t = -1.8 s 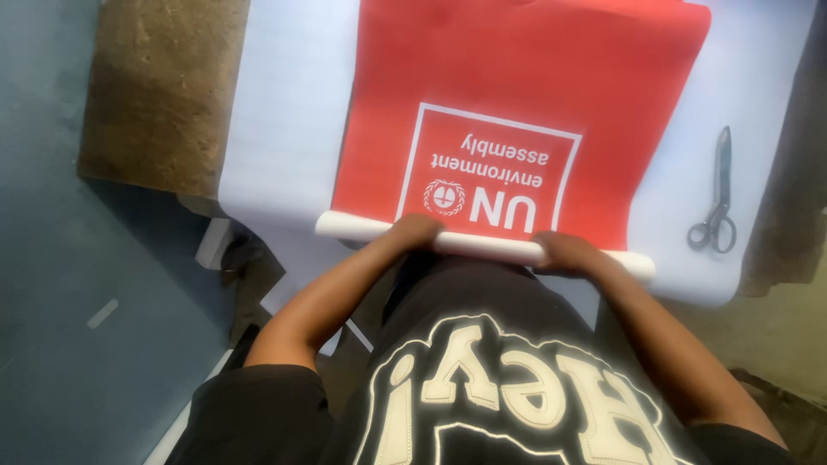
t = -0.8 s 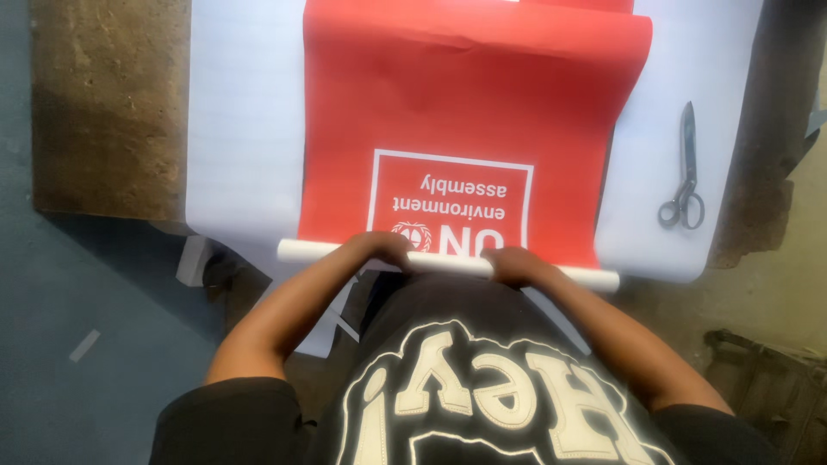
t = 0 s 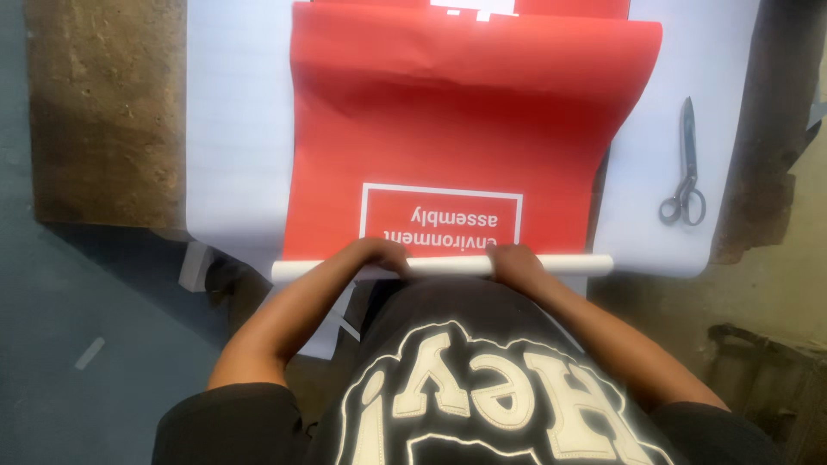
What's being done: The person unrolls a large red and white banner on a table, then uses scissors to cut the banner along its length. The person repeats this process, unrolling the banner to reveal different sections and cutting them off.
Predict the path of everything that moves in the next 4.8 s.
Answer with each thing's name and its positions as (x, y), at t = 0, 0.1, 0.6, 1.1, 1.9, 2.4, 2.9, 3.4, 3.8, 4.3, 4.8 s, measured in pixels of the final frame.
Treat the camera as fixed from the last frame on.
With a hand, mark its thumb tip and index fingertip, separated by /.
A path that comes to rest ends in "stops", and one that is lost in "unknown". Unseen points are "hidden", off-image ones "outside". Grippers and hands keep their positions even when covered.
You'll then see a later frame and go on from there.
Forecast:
left hand: (410, 283)/(412, 270) (409, 276)/(417, 254) (412, 270)/(407, 257) (415, 282)/(409, 273) (410, 287)/(405, 275) (400, 261)/(400, 251) (398, 290)/(398, 278) (402, 295)/(400, 283) (407, 281)/(409, 258) (243, 218)/(276, 220) (378, 255)/(364, 234)
right hand: (494, 272)/(487, 257) (489, 279)/(489, 266) (494, 290)/(493, 278) (494, 276)/(494, 250) (491, 283)/(502, 270) (492, 301)/(490, 284) (489, 287)/(485, 266) (482, 291)/(475, 272) (454, 283)/(449, 263) (456, 283)/(456, 263) (452, 282)/(447, 261)

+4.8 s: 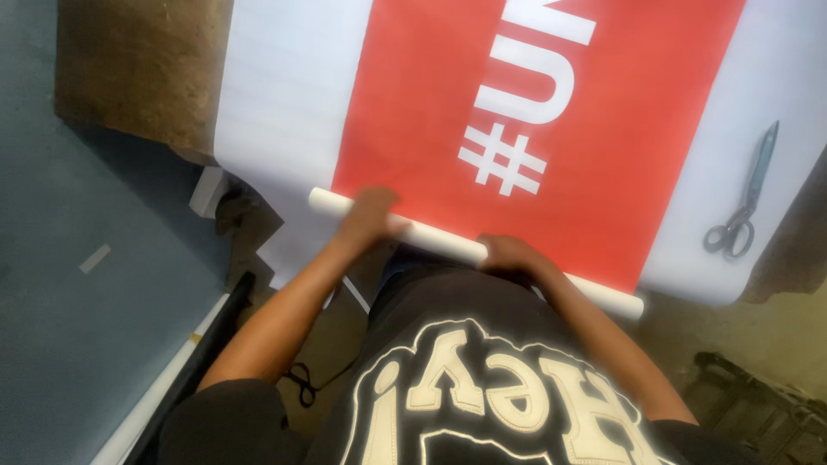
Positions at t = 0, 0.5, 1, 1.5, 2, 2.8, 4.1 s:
red and white printed banner: (517, 142) (512, 141) (512, 133) (509, 125) (513, 120) (532, 90) (551, 4)
left hand: (409, 225)/(397, 199) (422, 251)/(427, 234) (425, 236)/(426, 219) (423, 229)/(424, 218) (427, 218)/(420, 196) (461, 137)/(453, 105) (417, 59)/(391, 27)
right hand: (477, 267)/(476, 244) (498, 269)/(506, 243) (496, 258)/(503, 235) (495, 247)/(506, 236) (503, 223)/(524, 201) (524, 189)/(539, 161) (555, 60)/(576, 45)

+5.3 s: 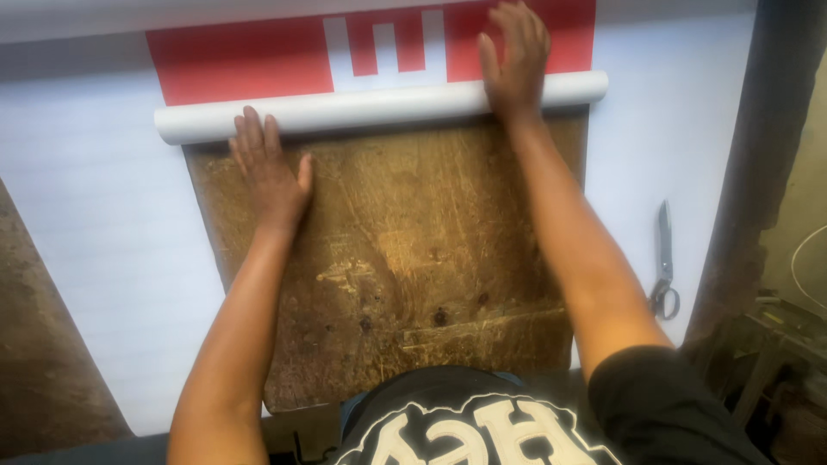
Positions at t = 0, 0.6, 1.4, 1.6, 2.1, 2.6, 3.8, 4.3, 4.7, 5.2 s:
red and white printed banner: (381, 80) (386, 50) (391, 45) (394, 56) (404, 184) (417, 288) (409, 266) (410, 272) (411, 274) (417, 300)
large metal scissors: (664, 267) (669, 260) (590, 69) (594, 85) (587, 244) (575, 351) (564, 380) (565, 388) (641, 304) (669, 277)
left hand: (308, 156)/(267, 116) (309, 89)/(266, 49) (313, 89)/(272, 51) (318, 106)/(278, 63) (330, 252)/(316, 225) (354, 372)/(343, 348) (458, 319)/(447, 295) (434, 366)/(442, 351) (483, 370)/(493, 356) (516, 356)/(519, 347)
right hand: (487, 36)/(491, 16) (665, 252)/(667, 237) (527, 62)/(554, 12) (529, 81)/(553, 38) (524, 236)/(540, 205) (531, 343)/(540, 320) (525, 368)/(534, 345) (519, 373)/(526, 348) (641, 274)/(648, 266) (644, 281)/(656, 277)

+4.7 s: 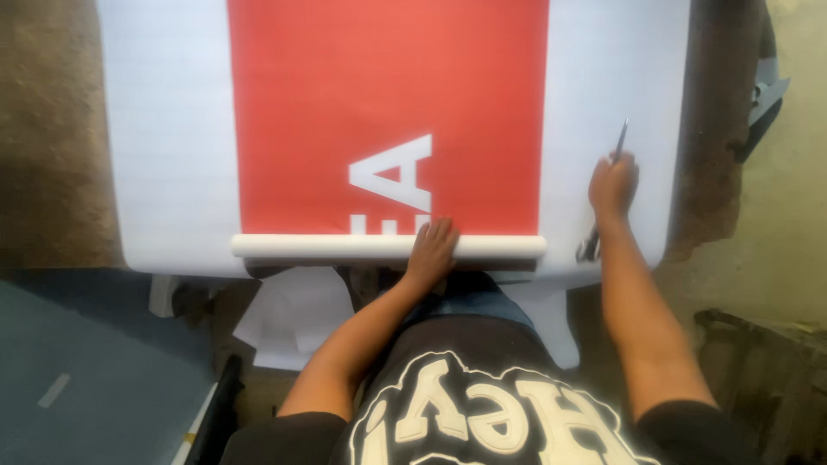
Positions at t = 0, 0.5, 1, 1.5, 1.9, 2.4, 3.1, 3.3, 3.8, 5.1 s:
red and white printed banner: (390, 136) (392, 155) (401, 175) (390, 174) (392, 174) (396, 173) (394, 176) (392, 176) (393, 174) (397, 163)
large metal scissors: (607, 191) (622, 133) (622, 158) (619, 158) (616, 161) (577, 293) (552, 239) (550, 239) (546, 232) (551, 183)
left hand: (452, 258)/(458, 229) (483, 241)/(485, 226) (482, 254)/(488, 231) (481, 248)/(478, 241) (479, 248)/(477, 241) (478, 262)/(478, 243) stops
right hand: (606, 162)/(614, 156) (604, 154)/(612, 143) (542, 253)/(545, 238) (606, 200)/(613, 183) (594, 194)/(598, 194) (567, 329)/(570, 339) (523, 266)/(528, 278) (523, 266)/(528, 279) (525, 282)/(530, 271) (534, 222)/(532, 231)

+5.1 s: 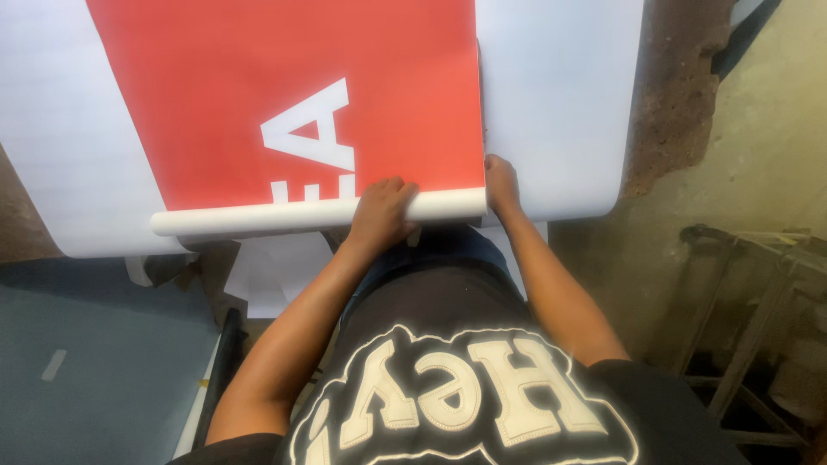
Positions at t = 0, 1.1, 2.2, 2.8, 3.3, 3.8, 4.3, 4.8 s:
red and white printed banner: (308, 119) (301, 96) (296, 91) (294, 83) (295, 81) stops
large metal scissors: (483, 125) (480, 59) (479, 26) outside outside outside outside outside
left hand: (412, 222)/(411, 197) (403, 232)/(404, 201) (397, 233)/(400, 206) (398, 234)/(398, 206) (398, 229)/(394, 207) (401, 227)/(396, 206) (395, 229)/(399, 206) (384, 238)/(398, 210)
right hand: (478, 167)/(477, 176) (474, 101)/(471, 112) (479, 72)/(473, 87) (477, 25)/(470, 41) (483, 7)/(481, 17) outside outside outside

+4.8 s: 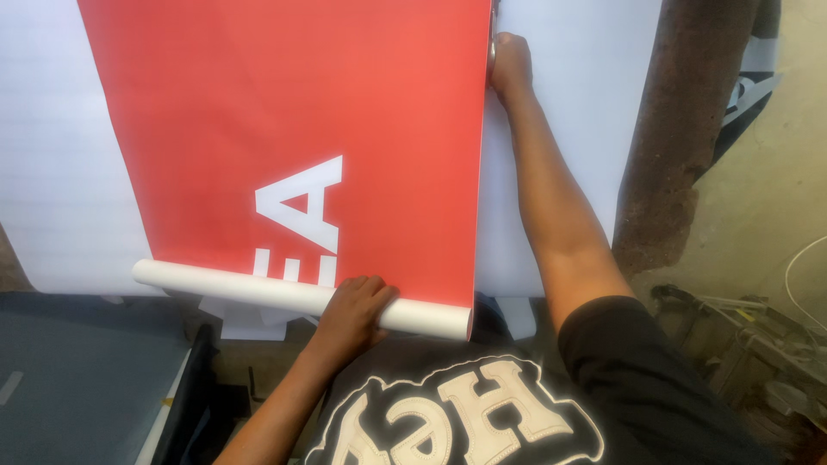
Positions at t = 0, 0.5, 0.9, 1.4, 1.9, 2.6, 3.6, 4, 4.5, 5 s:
red and white printed banner: (300, 161) (303, 159) (304, 154) (316, 170) (316, 179) (287, 214) (258, 253) (265, 254) (271, 252) (286, 246)
large metal scissors: (494, 23) (494, 12) (498, 15) (483, 186) (367, 225) (165, 319) (140, 287) (156, 284) (152, 276) (136, 273)
left hand: (373, 325)/(389, 302) (376, 321)/(390, 301) (406, 300)/(404, 284) (413, 289)/(414, 256) (229, 286)/(209, 258) (213, 289)/(195, 271) (167, 297)/(183, 275) (171, 297)/(196, 275) (165, 297)/(200, 273) (179, 290)/(205, 271)
right hand: (493, 52)/(504, 57) (496, 38)/(507, 34) (486, 29)/(502, 42) (476, 233)/(490, 241) (371, 280)/(384, 285) (173, 345)/(187, 355) (129, 324)/(146, 331) (147, 316)/(158, 330) (143, 314)/(157, 325) (126, 302)/(139, 315)

